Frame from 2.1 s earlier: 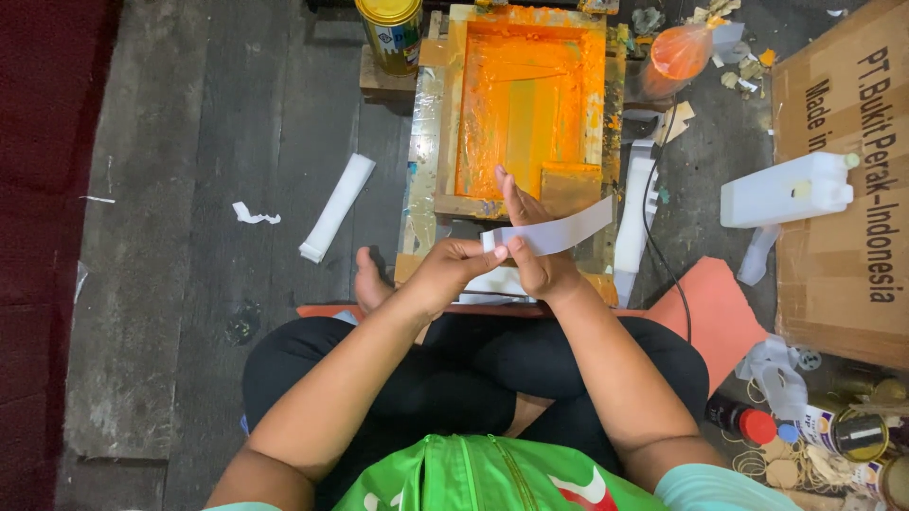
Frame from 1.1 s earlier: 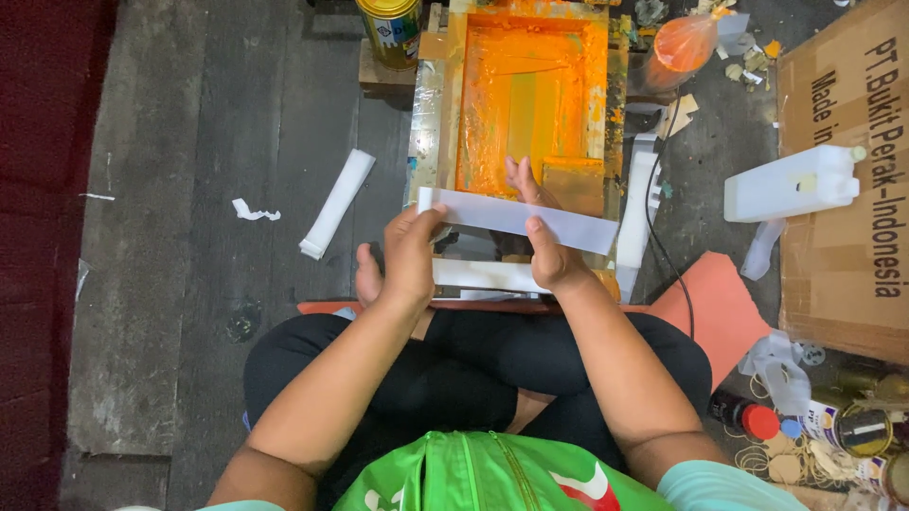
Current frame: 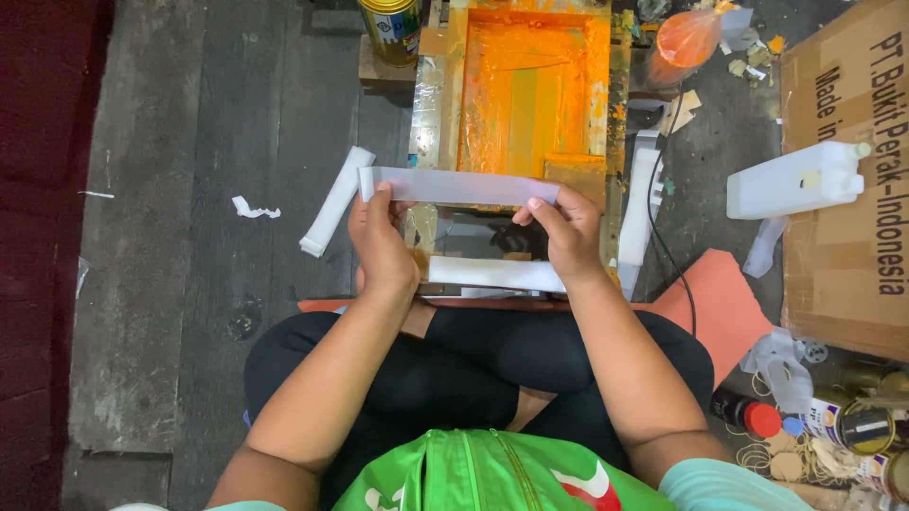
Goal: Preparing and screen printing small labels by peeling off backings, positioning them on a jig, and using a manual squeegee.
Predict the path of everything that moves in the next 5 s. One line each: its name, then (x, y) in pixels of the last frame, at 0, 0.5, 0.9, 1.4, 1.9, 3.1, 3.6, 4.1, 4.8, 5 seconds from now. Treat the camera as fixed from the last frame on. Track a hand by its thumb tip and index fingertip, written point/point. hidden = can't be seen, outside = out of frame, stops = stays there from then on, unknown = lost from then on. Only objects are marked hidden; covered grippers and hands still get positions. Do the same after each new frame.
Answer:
translucent white label strip: (460, 187) (455, 188) (432, 217) (423, 225) (450, 206) (495, 179) (500, 171) (496, 179) (505, 174) (513, 179)
left hand: (385, 184)/(395, 182) (399, 186)/(412, 160) (476, 214)/(480, 183) (494, 213)/(496, 200) (478, 191)/(447, 210) (423, 174)/(417, 163) (423, 179)/(422, 164) (418, 180)/(419, 173) (425, 186)/(424, 162) (433, 188)/(428, 163)
right hand: (531, 199)/(520, 208) (537, 200)/(529, 180) (511, 218)/(500, 201) (501, 224)/(489, 215) (533, 205)/(525, 188) (575, 188)/(574, 169) (578, 183)/(573, 171) (594, 192)/(575, 187) (577, 180)/(602, 149) (587, 185)/(578, 152)

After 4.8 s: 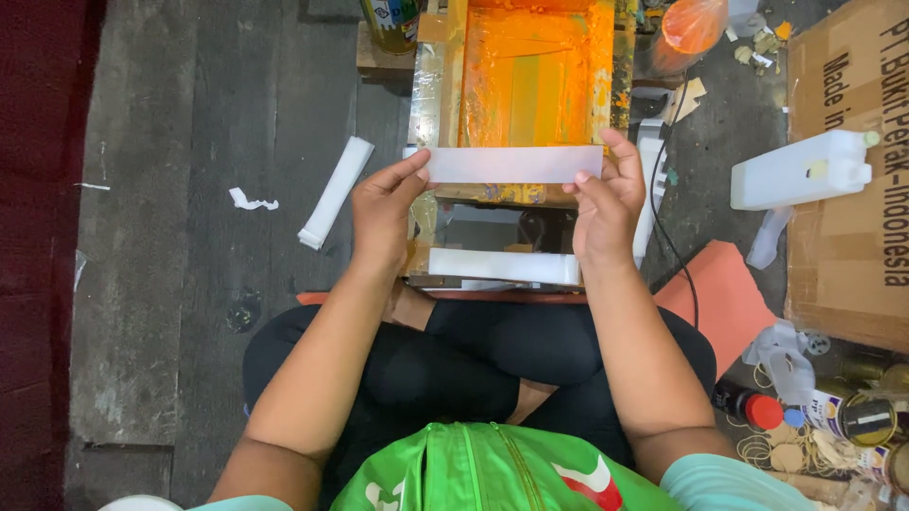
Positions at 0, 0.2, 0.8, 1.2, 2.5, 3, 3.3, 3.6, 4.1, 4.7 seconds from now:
translucent white label strip: (506, 165) (513, 169) (521, 173) (547, 198) (555, 212) (529, 207) (506, 198) (488, 190) (477, 177) (462, 171)
left hand: (424, 177)/(422, 152) (432, 179)/(426, 153) (434, 180)/(428, 159) (472, 198)/(471, 174) (469, 188)/(473, 202) (445, 174)/(443, 199) (422, 162)/(419, 188) (401, 156)/(398, 183) (402, 157)/(392, 148) (366, 147)/(357, 123)
right hand: (579, 170)/(604, 139) (588, 175)/(580, 142) (604, 190)/(565, 147) (533, 205)/(532, 163) (512, 209)/(500, 185) (516, 204)/(501, 180) (526, 197)/(512, 173) (529, 193)/(517, 170) (542, 183)/(531, 159) (542, 184)/(531, 161)

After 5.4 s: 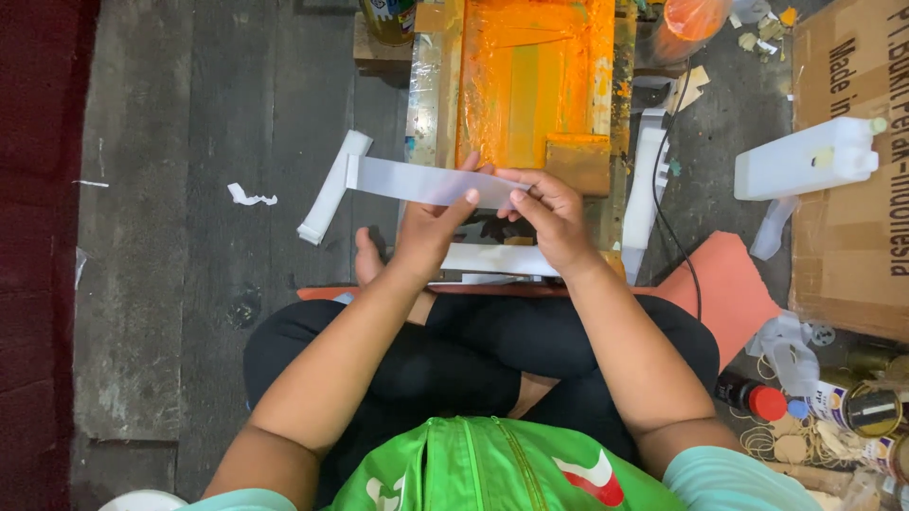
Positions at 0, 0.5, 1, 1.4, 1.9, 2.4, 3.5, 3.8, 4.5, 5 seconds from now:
translucent white label strip: (436, 186) (443, 211) (434, 205) (428, 191) (437, 188) (467, 180) (452, 162) (401, 178) (295, 136) (326, 169)
left hand: (479, 194)/(475, 154) (494, 207)/(503, 203) (495, 194)/(486, 191) (478, 173)/(461, 172) (474, 164)/(452, 172) (448, 168)/(418, 184) (383, 140)/(388, 130) (327, 169)/(329, 159) (245, 185)/(258, 171) (301, 203)/(303, 199)
right hand: (513, 193)/(500, 169) (493, 215)/(480, 194) (501, 210)/(490, 182) (515, 197)/(506, 170) (531, 190)/(526, 161) (561, 174)/(557, 145) (537, 177)/(544, 150) (494, 192)/(503, 174) (338, 92)/(325, 82) (350, 120)/(334, 125)

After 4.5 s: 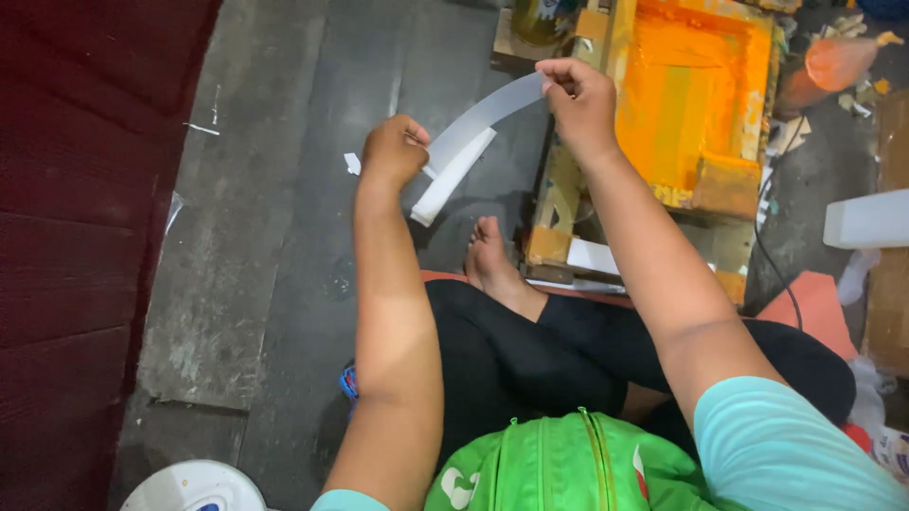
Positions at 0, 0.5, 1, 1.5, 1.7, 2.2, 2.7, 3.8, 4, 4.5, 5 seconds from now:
translucent white label strip: (483, 115) (462, 154) (456, 161) (456, 163) (456, 163) (453, 165) (453, 166) (454, 165) (454, 164) (460, 154) hidden
left hand: (412, 156)/(425, 144) (429, 184)/(427, 181) (419, 195)/(418, 194) (423, 203)/(417, 195) (431, 209)/(409, 190) (427, 213)/(410, 191) (431, 208)/(414, 188) (436, 204)/(419, 190) (436, 205)/(419, 188) (439, 184)/(421, 161) (447, 149)/(429, 133)
right hand: (547, 78)/(536, 67) (500, 111)/(481, 113) (488, 131)/(478, 119) (481, 142)/(474, 119) (490, 148)/(473, 115) (485, 146)/(472, 123) (486, 142)/(472, 122) (486, 142)/(471, 119) (486, 140)/(474, 121) (483, 140)/(478, 115) (496, 148)/(487, 99)

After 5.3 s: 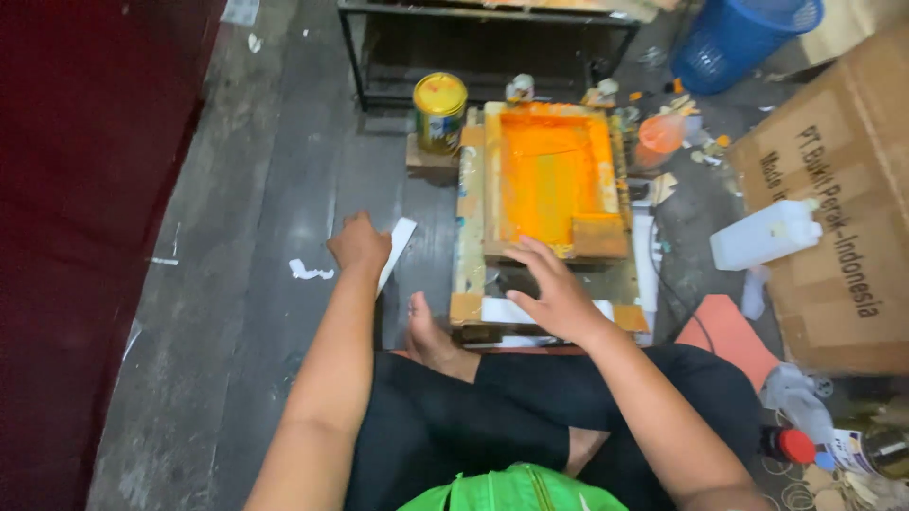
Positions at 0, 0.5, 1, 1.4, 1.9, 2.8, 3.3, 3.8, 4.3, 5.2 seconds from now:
left hand: (384, 232)/(364, 219) (554, 331)/(544, 263) (530, 328)/(527, 289) (532, 325)/(525, 299) stops
right hand: (511, 296)/(504, 252) (591, 309)/(588, 269) (590, 321)/(584, 285) (587, 327)/(581, 297) (588, 325)/(582, 302) stops

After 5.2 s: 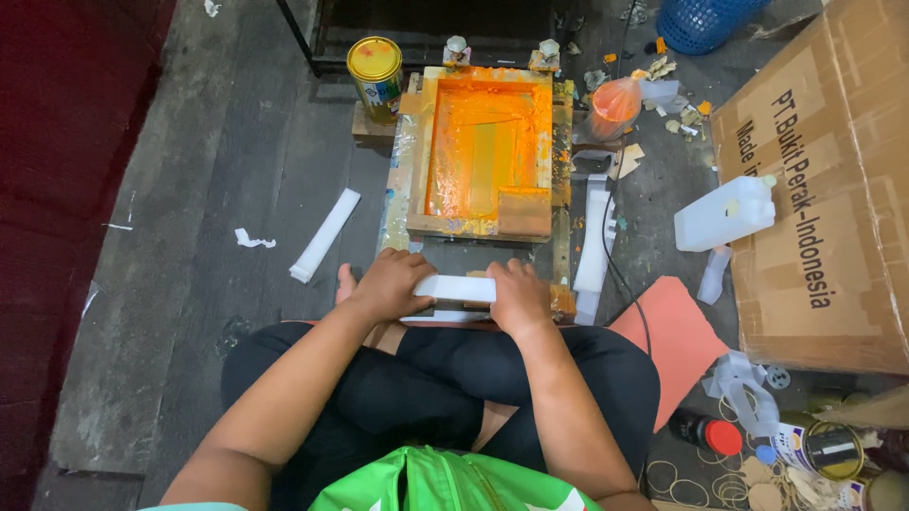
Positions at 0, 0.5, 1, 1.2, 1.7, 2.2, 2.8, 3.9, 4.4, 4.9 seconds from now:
translucent white label strip: hidden hidden hidden hidden hidden (458, 287) (458, 282) (456, 257) (455, 247) (461, 252)
left hand: (433, 302)/(432, 276) (433, 303)/(433, 274) (432, 303)/(432, 273) (432, 304)/(430, 273) (435, 304)/(429, 275) (436, 300)/(430, 274) (436, 293)/(432, 268) (417, 247)/(412, 220) (393, 234)/(399, 221) (392, 235)/(399, 224)
right hand: (496, 304)/(494, 284) (496, 305)/(493, 283) (494, 306)/(494, 282) (495, 306)/(496, 283) (493, 307)/(495, 283) (492, 309)/(494, 283) (493, 304)/(495, 278) (494, 281)/(499, 252) (483, 268)/(488, 243) (505, 258)/(531, 218)

